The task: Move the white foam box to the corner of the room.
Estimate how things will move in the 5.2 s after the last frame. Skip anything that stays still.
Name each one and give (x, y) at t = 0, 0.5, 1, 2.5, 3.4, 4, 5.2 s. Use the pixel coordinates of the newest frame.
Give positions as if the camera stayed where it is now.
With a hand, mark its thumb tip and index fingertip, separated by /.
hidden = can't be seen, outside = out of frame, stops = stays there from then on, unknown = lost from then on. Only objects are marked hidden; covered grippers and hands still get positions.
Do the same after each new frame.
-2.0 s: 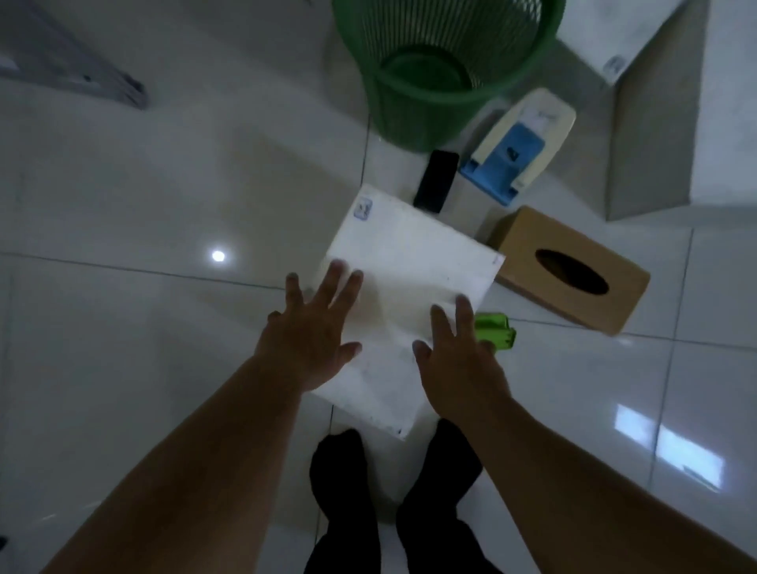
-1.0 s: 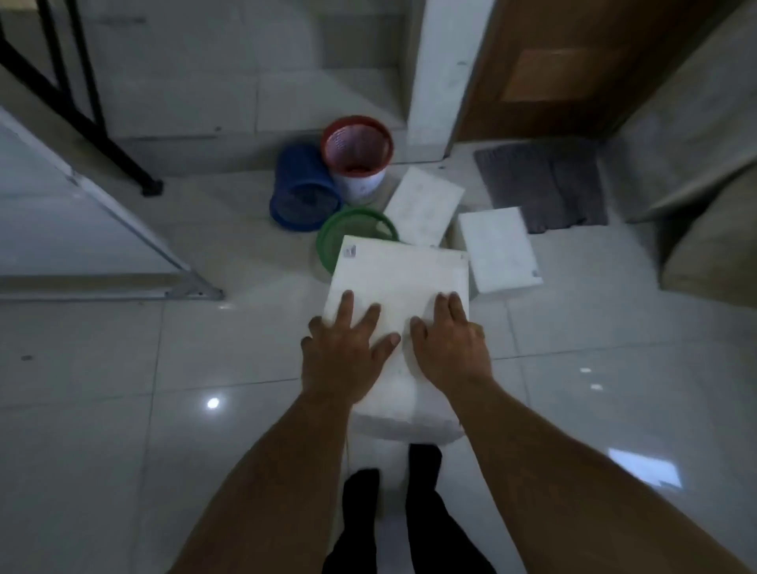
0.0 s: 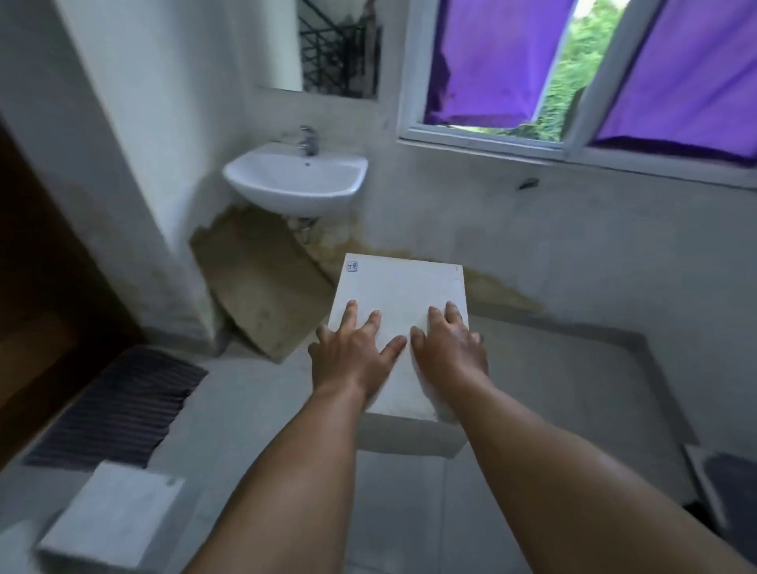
white foam box: (400, 343) (500, 270) (594, 294) (675, 486) (652, 502) stops
left hand: (404, 334)/(376, 311) (508, 258)/(494, 241) (599, 282)/(596, 268) (655, 470)/(677, 471) (676, 465)/(687, 469) outside (230, 435)/(221, 458)
right hand: (417, 323)/(433, 305) (522, 257)/(540, 258) (619, 287)/(633, 298) (686, 498)/(700, 510) (681, 481)/(688, 494) outside (218, 408)/(193, 427)

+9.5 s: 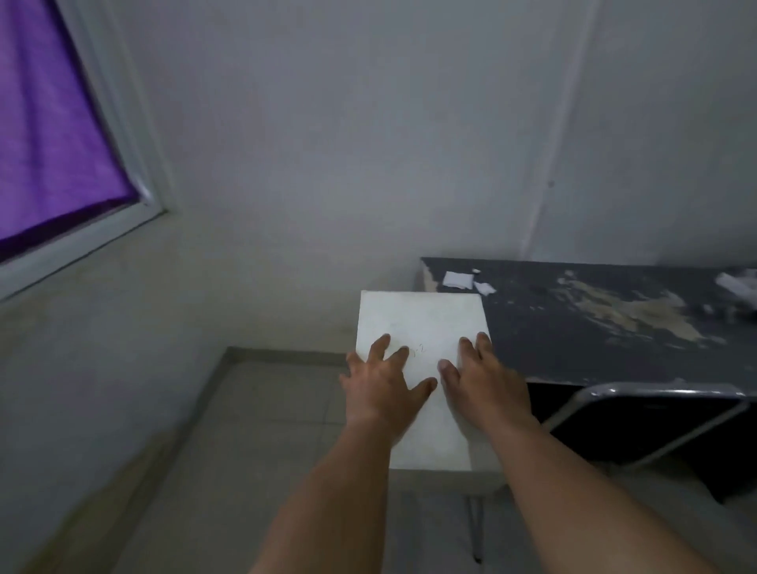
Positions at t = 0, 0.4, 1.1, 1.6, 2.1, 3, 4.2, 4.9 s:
white foam box: (426, 385) (323, 376) (280, 339) (314, 348) (326, 395) (340, 397) (286, 298) hidden
left hand: (433, 380)/(404, 348) (327, 369)/(301, 352) (282, 334)/(271, 324) (313, 342)/(304, 337) (324, 395)/(318, 385) (335, 401)/(332, 388) (348, 269)/(340, 269) outside
right hand: (445, 357)/(463, 335) (337, 354)/(349, 338) (295, 330)/(306, 324) (324, 342)/(330, 336) (336, 391)/(340, 384) (344, 398)/(353, 391) (351, 274)/(350, 282) outside

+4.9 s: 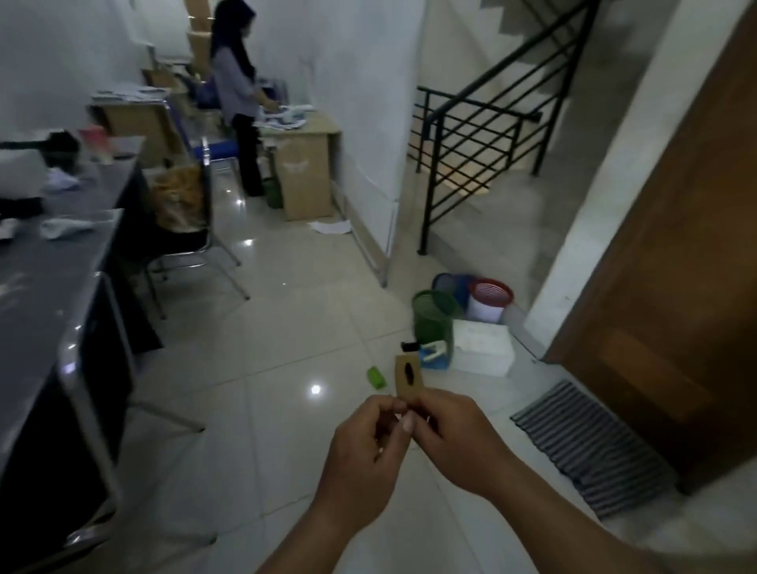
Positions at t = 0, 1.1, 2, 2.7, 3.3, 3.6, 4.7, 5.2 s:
white foam box: (481, 347) (481, 347) (481, 347) (483, 345) (504, 350) (502, 352) (507, 227) (410, 242)
left hand: (410, 420)/(414, 415) (511, 270)/(506, 270) (485, 304)/(486, 296) (472, 337)/(475, 321) (493, 346)/(492, 326) (493, 343)/(488, 331) (518, 216)/(497, 218) (422, 232)/(392, 242)
right hand: (406, 414)/(398, 418) (524, 270)/(523, 275) (495, 312)/(496, 312) (482, 349)/(492, 344) (507, 350)/(523, 347) (508, 352)/(528, 357) (524, 213)/(524, 219) (419, 222)/(412, 227)

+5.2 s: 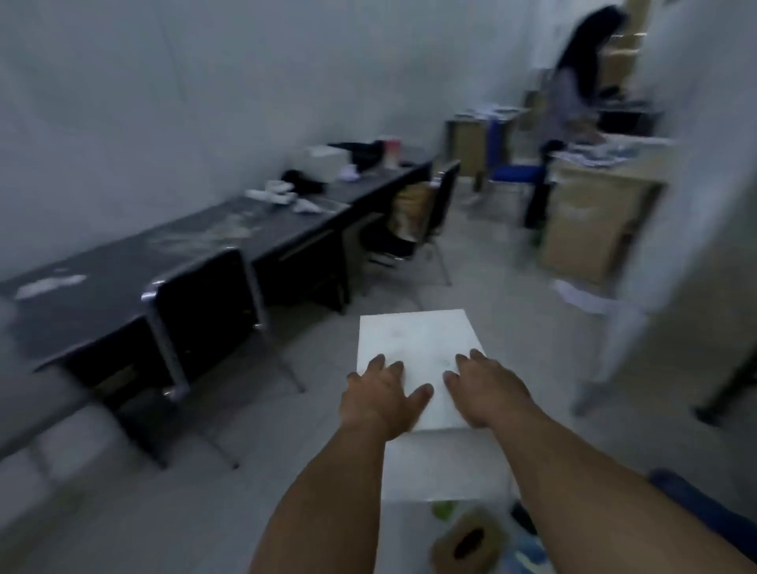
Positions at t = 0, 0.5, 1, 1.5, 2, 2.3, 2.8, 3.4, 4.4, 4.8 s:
white foam box: (426, 385) outside outside outside outside outside outside outside stops
left hand: (429, 385)/(398, 366) outside outside outside outside outside outside outside outside outside
right hand: (450, 368)/(458, 367) outside outside outside outside outside outside outside outside outside

